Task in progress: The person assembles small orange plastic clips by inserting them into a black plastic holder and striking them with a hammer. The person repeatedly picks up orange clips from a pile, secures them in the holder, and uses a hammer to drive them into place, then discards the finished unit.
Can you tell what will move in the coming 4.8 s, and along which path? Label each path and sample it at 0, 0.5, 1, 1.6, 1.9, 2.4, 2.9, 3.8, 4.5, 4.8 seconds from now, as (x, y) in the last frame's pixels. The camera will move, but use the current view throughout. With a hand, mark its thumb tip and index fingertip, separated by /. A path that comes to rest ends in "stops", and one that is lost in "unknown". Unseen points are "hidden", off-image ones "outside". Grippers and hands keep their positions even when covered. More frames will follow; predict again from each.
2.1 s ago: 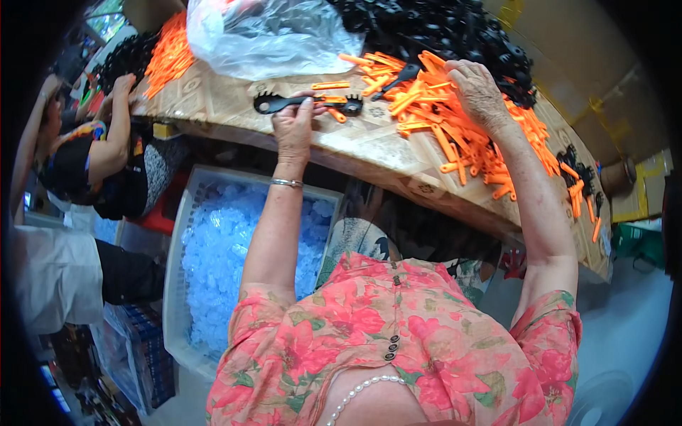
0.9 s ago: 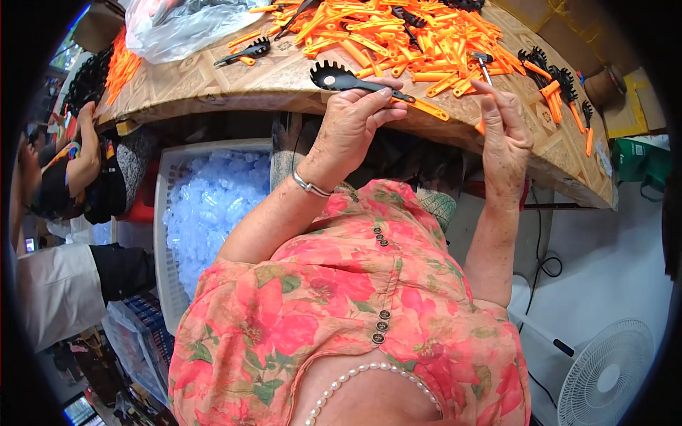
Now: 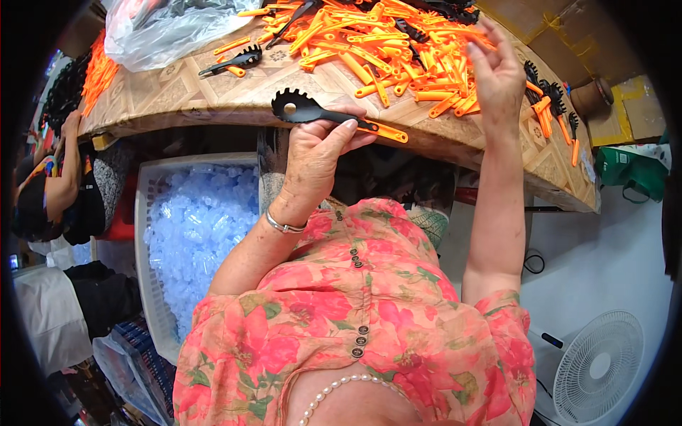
black pasta server with orange handle: (335, 116) (345, 117) (363, 116) (355, 120) (348, 119) (350, 119) (335, 119) (337, 114) (356, 120) (360, 120)
orange plastic handle piece: hidden hidden hidden hidden (385, 45) (409, 22) hidden hidden hidden hidden
orange plastic handle piece: hidden hidden hidden hidden hidden hidden (396, 31) (404, 98) (398, 125) (406, 131)
left hand: (350, 120)/(361, 110) (362, 122)/(371, 112) (377, 120)/(388, 112) (373, 124)/(383, 117) (365, 122)/(376, 114) (365, 121)/(376, 113) (352, 120)/(362, 112) (354, 114)/(363, 103) (375, 126)/(385, 116) (379, 127)/(390, 117)
right hand: (469, 39)/(470, 23) (467, 79)/(472, 79) (480, 35)/(482, 28) (410, 37)/(410, 22) (387, 47)/(389, 38) (397, 27)/(394, 14) (385, 27)/(389, 26) (422, 104)/(408, 88) (410, 147)/(409, 137) (417, 145)/(412, 121)

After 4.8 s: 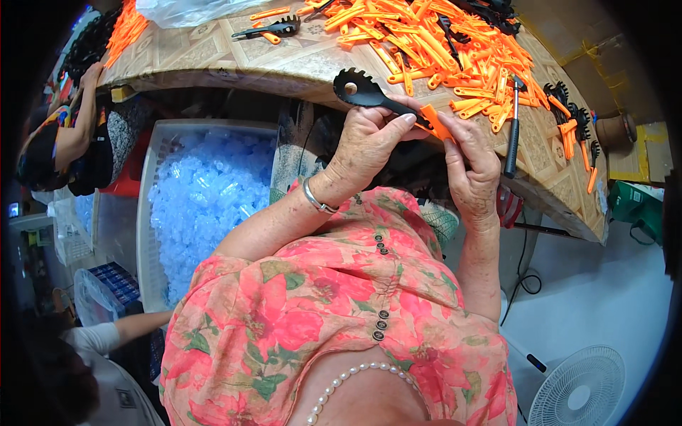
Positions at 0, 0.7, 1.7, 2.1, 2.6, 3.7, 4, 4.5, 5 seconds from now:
black pasta server with orange handle: (392, 104) (401, 107) (405, 116) (404, 114) (403, 111) (401, 105) (399, 107) (403, 117) (402, 158)
orange plastic handle piece: (437, 124) (443, 134) (441, 137) (447, 146) (440, 145) (439, 132) (437, 135) (444, 145) (444, 161)
left hand: (411, 115)/(423, 108) (419, 120)/(430, 111) (423, 134)/(436, 126) (425, 136)/(437, 124) (420, 133)/(430, 117) (412, 115)/(425, 110) (410, 118)/(422, 111) (420, 140)/(430, 123) (401, 103)/(436, 145)
right hand: (444, 140)/(444, 115) (444, 143)/(449, 123) (437, 146)/(444, 128) (438, 146)/(444, 127) (427, 147)/(435, 128) (434, 135)/(442, 122) (430, 136)/(437, 125) (429, 148)/(437, 132) (443, 172)/(448, 152)

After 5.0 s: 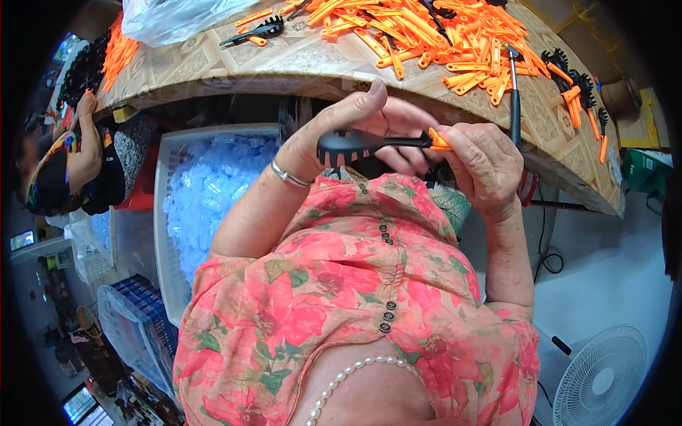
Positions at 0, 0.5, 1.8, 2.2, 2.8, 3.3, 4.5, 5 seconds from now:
black pasta server with orange handle: (396, 142) (402, 131) (384, 112) (380, 117) (394, 102) (384, 100) (386, 103) (391, 103)
small hammer with black grip: (515, 95) (515, 95) (515, 95) (515, 95) (515, 95) hidden (523, 93) (551, 96)
orange plastic handle piece: (440, 140) (425, 112) hidden hidden (410, 74) stops
left hand: (383, 85)/(430, 124) (402, 133)/(418, 122) (396, 89)/(405, 101) (392, 87)/(400, 101) (393, 86)/(400, 99) (386, 82)/(393, 97) (391, 86)/(396, 100) (393, 89)/(400, 103)
right hand: (442, 151)/(442, 129) (433, 128)/(415, 108) (417, 105)/(398, 85) (413, 110)/(399, 87) (489, 59)/(549, 41) (433, 26)/outside (518, 104)/(521, 94) (551, 99)/(535, 86)

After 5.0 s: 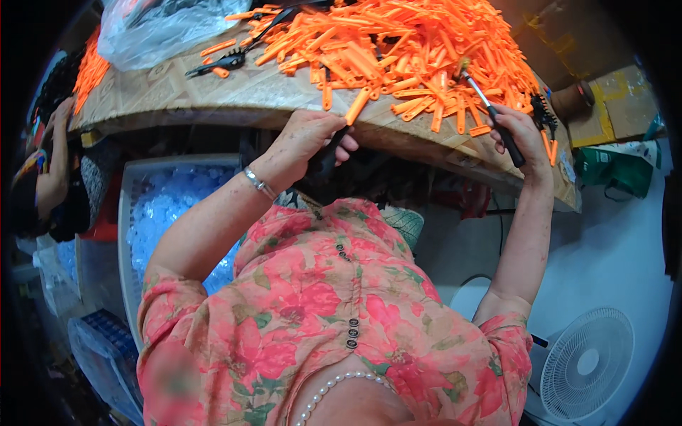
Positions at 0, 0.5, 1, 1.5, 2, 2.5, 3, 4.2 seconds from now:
black pasta server with orange handle: (342, 132) (343, 133) (340, 134) (341, 131) (337, 135) (336, 131) (337, 128) (334, 115)
small hammer with black grip: (493, 113) (426, 121) (386, 139) (395, 122) (392, 135) (385, 135) (381, 135) (367, 131)
left hand: (345, 119)/(351, 132) (348, 119)/(353, 132) (348, 116)/(352, 128) (347, 115)/(352, 128) (342, 129)/(349, 132) (340, 121)/(346, 126) (344, 119)/(348, 125) (329, 114)/(327, 129)
right hand: (496, 115)/(481, 104) (436, 155)/(432, 131) (402, 167)/(394, 131) (409, 149)/(403, 113) (406, 163)/(401, 126) (401, 171)/(391, 133) (400, 167)/(390, 129) (388, 160)/(377, 125)

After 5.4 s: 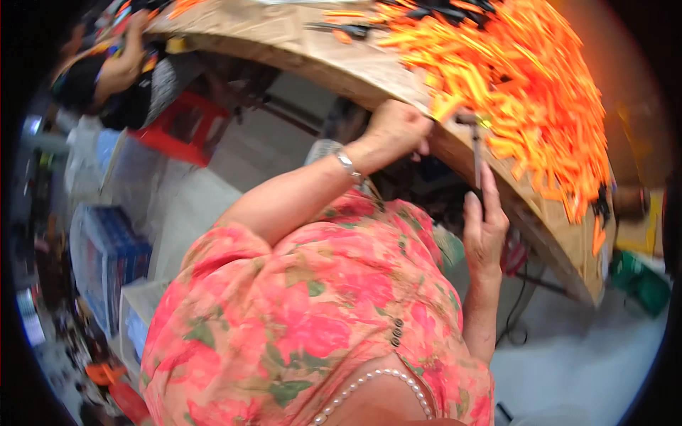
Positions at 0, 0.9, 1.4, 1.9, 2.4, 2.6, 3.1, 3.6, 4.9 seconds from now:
black pasta server with orange handle: (436, 119) (419, 125) (453, 140) (469, 161) (610, 228) hidden hidden hidden hidden
small hammer with black grip: (477, 165) (583, 217) (608, 189) (587, 181) stops
orange plastic handle piece: (449, 106) (434, 109) (473, 126) (491, 157) hidden hidden hidden hidden hidden
black pasta server with orange handle: hidden hidden hidden hidden hidden (600, 225) (601, 230) (603, 235) (615, 174)
left hand: (432, 123)/(430, 140) (416, 125)/(419, 141) (448, 143)/(445, 156) (466, 163)/(462, 173) (494, 181)/(486, 195) (489, 180)/(484, 190) (465, 107)/(469, 109) (462, 111)/(466, 108) (457, 120)/(462, 115)
right hand: (475, 194)/(486, 162) (566, 228)/(584, 216) (595, 182)/(607, 175) (523, 191)/(538, 156) (598, 231)/(602, 226) (611, 229)/(625, 228) (596, 188)/(605, 186) (609, 229)/(616, 216) (622, 159)/(617, 158)

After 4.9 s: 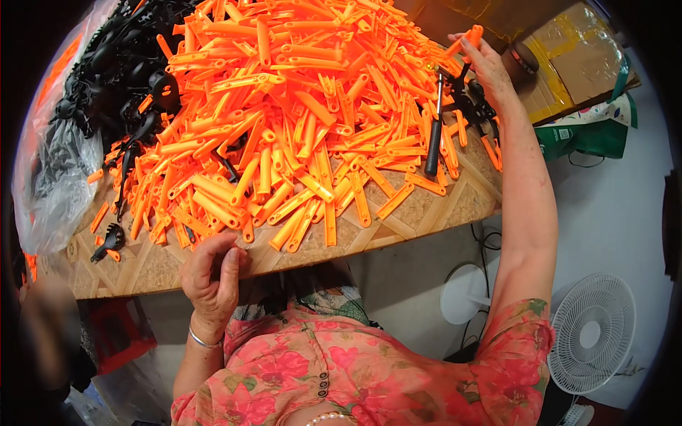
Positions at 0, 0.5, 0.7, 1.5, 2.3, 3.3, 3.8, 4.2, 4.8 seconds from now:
black pasta server with orange handle: (466, 64) (474, 90) hidden hidden hidden hidden hidden hidden hidden
black plastic utensil head: hidden hidden hidden (128, 167) (128, 167) (128, 167) (128, 167) (134, 164) (127, 122)
left hand: (232, 248)/(232, 236) (236, 256)/(234, 248) (236, 256)/(234, 248) (236, 251)/(236, 241) (244, 249)/(240, 242) (254, 199)/(256, 195) (146, 160)/(137, 146) (159, 130)/(154, 122) (129, 126)/(128, 117)
right hand: (464, 42)/(456, 43) (484, 91)/(485, 90) (466, 88)/(463, 79) (461, 141)/(454, 125) (466, 91)/(465, 72) (397, 22)/(399, 12) (292, 186)/(268, 166) (321, 208)/(307, 191) (444, 180)/(444, 164)

